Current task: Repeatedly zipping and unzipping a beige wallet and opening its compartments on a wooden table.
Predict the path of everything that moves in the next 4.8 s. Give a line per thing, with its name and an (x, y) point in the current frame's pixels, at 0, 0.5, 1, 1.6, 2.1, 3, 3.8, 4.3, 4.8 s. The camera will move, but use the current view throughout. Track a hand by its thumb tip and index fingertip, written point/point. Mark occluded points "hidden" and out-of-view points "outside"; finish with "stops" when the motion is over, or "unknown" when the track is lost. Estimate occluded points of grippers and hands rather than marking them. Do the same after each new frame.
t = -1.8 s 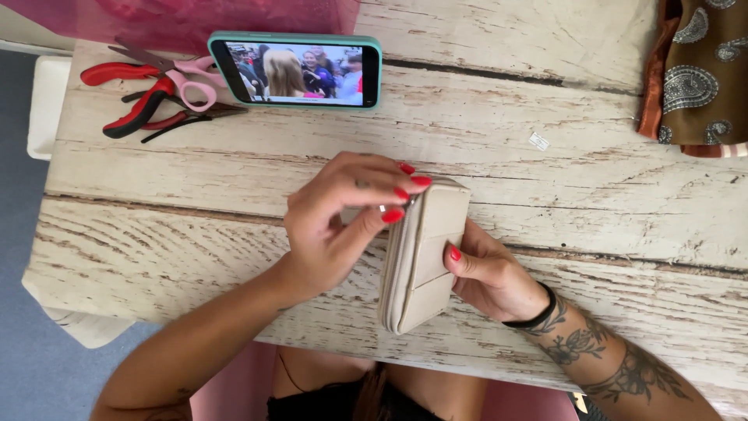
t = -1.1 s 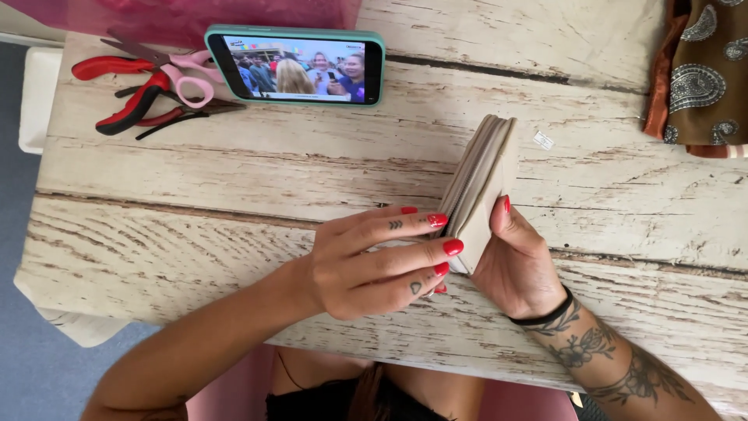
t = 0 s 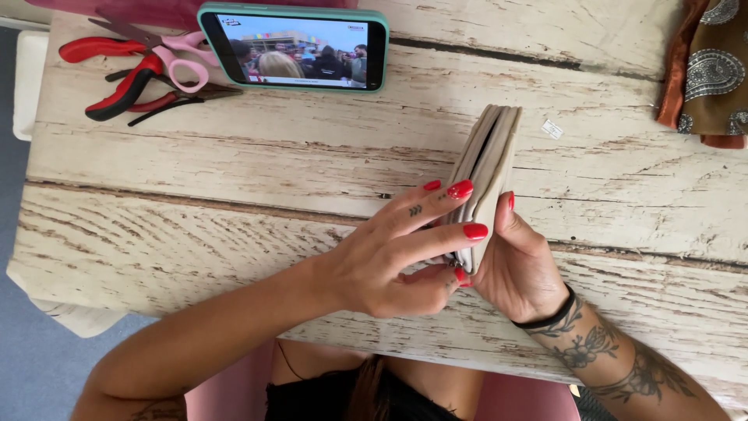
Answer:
beige zip wallet: (487, 185) (469, 192) (446, 215) (418, 265) (416, 268) (474, 185) (489, 181) (470, 188) (459, 192)
left hand: (461, 263)/(450, 278) (411, 238)/(420, 246) (412, 205)/(401, 206) (409, 165)/(399, 172) (433, 173)/(425, 180) (450, 268)/(435, 258) (475, 270)/(473, 251) (430, 260)/(460, 255) (425, 204)/(433, 195)
right hand: (500, 201)/(454, 182) (485, 209)/(437, 186) (465, 233)/(433, 207) (440, 270)/(414, 215) (441, 269)/(412, 214) (495, 196)/(451, 185) (507, 194)/(458, 183) (489, 206)/(441, 197) (480, 212)/(449, 183)

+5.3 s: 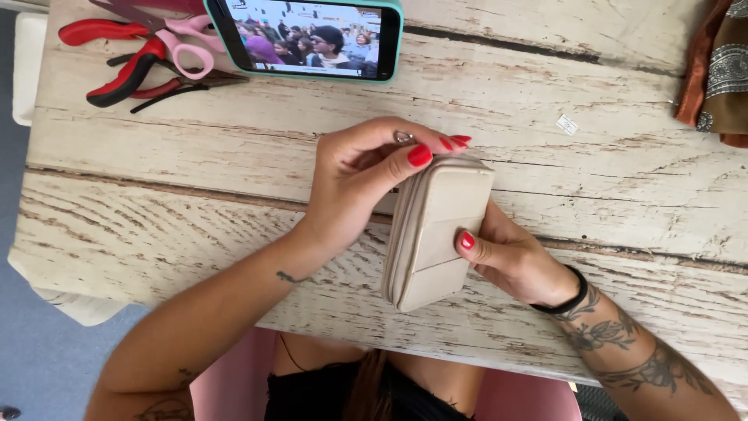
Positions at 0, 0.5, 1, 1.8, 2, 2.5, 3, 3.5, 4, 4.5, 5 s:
beige zip wallet: (437, 234) (433, 243) (466, 198) (521, 160) (519, 168) (495, 175) (449, 217) (437, 270) (434, 265) (463, 207) (522, 165)
left hand: (431, 154)/(446, 148) (448, 160)/(462, 159) (442, 198)/(446, 179) (493, 256)/(500, 252) (491, 272)/(486, 261) (437, 223)/(446, 219) (424, 182)/(432, 175) (443, 174)/(452, 178) (462, 169)/(468, 168) (423, 173)/(432, 162) (471, 261)/(483, 248)
right hand: (459, 240)/(436, 179) (455, 248)/(437, 178) (491, 214)/(456, 169) (543, 171)/(494, 159) (545, 182)/(503, 159) (515, 197)/(469, 174) (471, 235)/(440, 186) (462, 265)/(429, 203) (456, 258)/(427, 214) (490, 213)/(459, 171) (548, 177)/(497, 152)

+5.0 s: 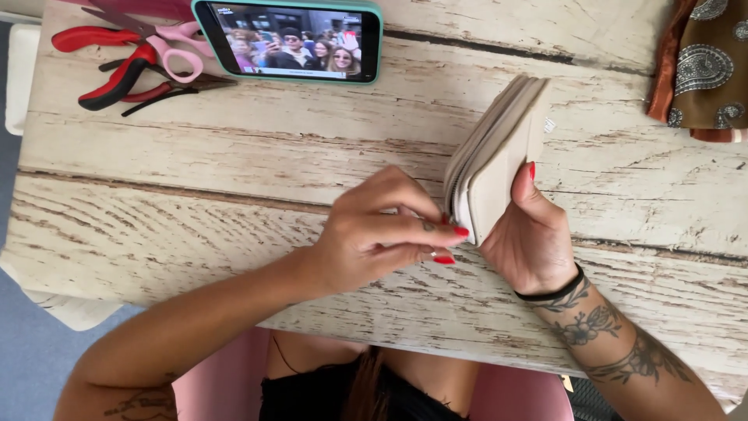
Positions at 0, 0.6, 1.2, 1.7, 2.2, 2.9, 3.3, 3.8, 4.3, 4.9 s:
beige zip wallet: (496, 159) (500, 165) (472, 169) (446, 202) (422, 237) (413, 283) (414, 288) (412, 261) (443, 196) (493, 155)
left hand: (448, 252)/(458, 237) (456, 256)/(466, 259) (419, 208)/(417, 209) (414, 219)/(405, 208) (407, 184)/(403, 172) (437, 190)/(434, 196) (443, 189)/(443, 195) (437, 173)/(435, 167) (411, 189)/(404, 178) (440, 215)/(441, 220)
right hand: (521, 171)/(475, 149) (524, 180)/(489, 155) (495, 185)/(455, 161) (475, 214)/(432, 201) (449, 243)/(421, 185) (443, 272)/(410, 238) (438, 281)/(410, 250) (436, 248)/(406, 219) (470, 206)/(445, 170) (520, 167)/(478, 140)

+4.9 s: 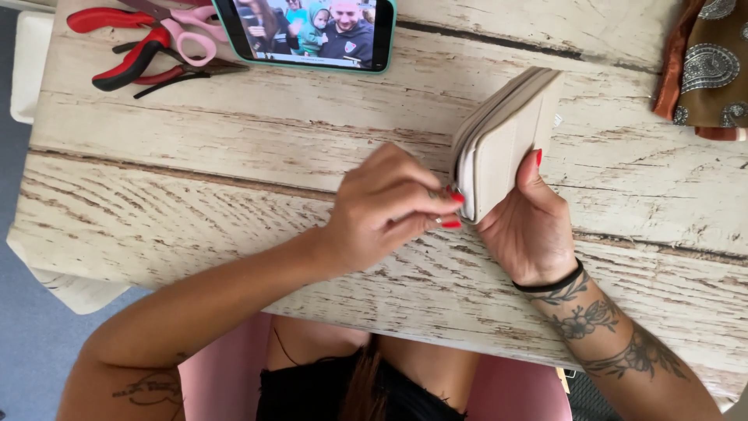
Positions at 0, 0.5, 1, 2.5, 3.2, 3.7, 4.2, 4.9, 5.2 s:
beige zip wallet: (503, 145) (505, 144) (472, 162) (453, 259) (435, 246) (492, 153) (497, 146) (490, 156) (480, 158)
left hand: (449, 203)/(450, 208) (467, 225)/(463, 221) (408, 160)/(405, 155) (446, 154)/(451, 158) (430, 154)/(431, 152) (429, 204)/(427, 187) (461, 246)/(457, 237) (444, 220)/(452, 217) (414, 185)/(414, 171)
right hand: (528, 158)/(486, 132) (533, 156)/(489, 137) (500, 173)/(456, 153) (482, 233)/(438, 214) (467, 236)/(428, 202) (521, 161)/(471, 138) (524, 158)/(480, 134) (515, 171)/(471, 146) (499, 181)/(472, 163)

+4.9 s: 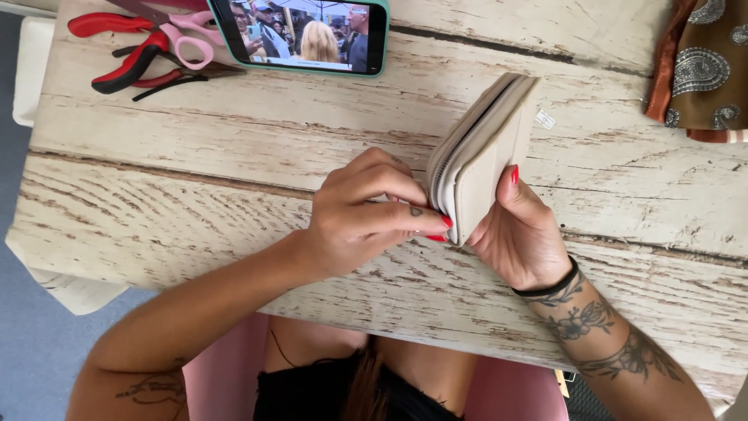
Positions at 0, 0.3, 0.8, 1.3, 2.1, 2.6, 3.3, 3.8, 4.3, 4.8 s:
beige zip wallet: (482, 158) (472, 160) (416, 228) (408, 274) (412, 262) (420, 256) (461, 196) (507, 157) (496, 164) (467, 177)
left hand: (436, 221)/(444, 218) (406, 186)/(405, 173) (403, 166)/(408, 161) (452, 195)/(458, 194) (445, 171)/(449, 171) (432, 176)/(439, 169) (428, 207)/(423, 197) (467, 259)/(472, 241) (455, 255)/(460, 256) (413, 237)/(409, 227)
right hand: (507, 174)/(464, 149) (492, 183)/(466, 166) (439, 234)/(421, 176) (428, 274)/(404, 224) (434, 261)/(411, 213) (463, 227)/(420, 195) (509, 176)/(467, 150) (554, 150)/(498, 134) (534, 167)/(480, 147) (500, 188)/(459, 176)

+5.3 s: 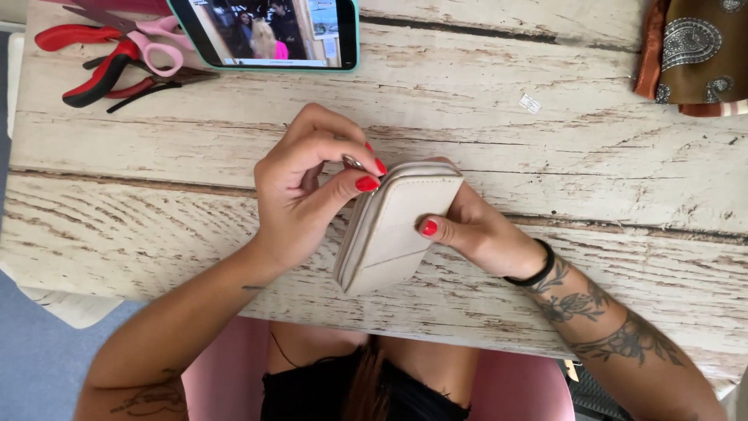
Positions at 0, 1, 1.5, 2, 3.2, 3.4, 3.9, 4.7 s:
beige zip wallet: (396, 226) (391, 282) (405, 258) (417, 201) (471, 161) (457, 165) (409, 230) (404, 282)
left hand: (374, 172)/(376, 164) (431, 178)/(433, 172) (414, 162)/(414, 162) (380, 175)/(379, 170) (426, 253)/(432, 255) (405, 243)/(413, 245) (373, 175)/(376, 175) (429, 182)/(429, 174)
right hand: (422, 223)/(401, 178) (412, 263)/(382, 226) (432, 225)/(392, 206) (455, 188)/(433, 157) (514, 146)/(457, 150) (495, 149)/(441, 148) (445, 206)/(416, 177) (418, 253)/(388, 212)

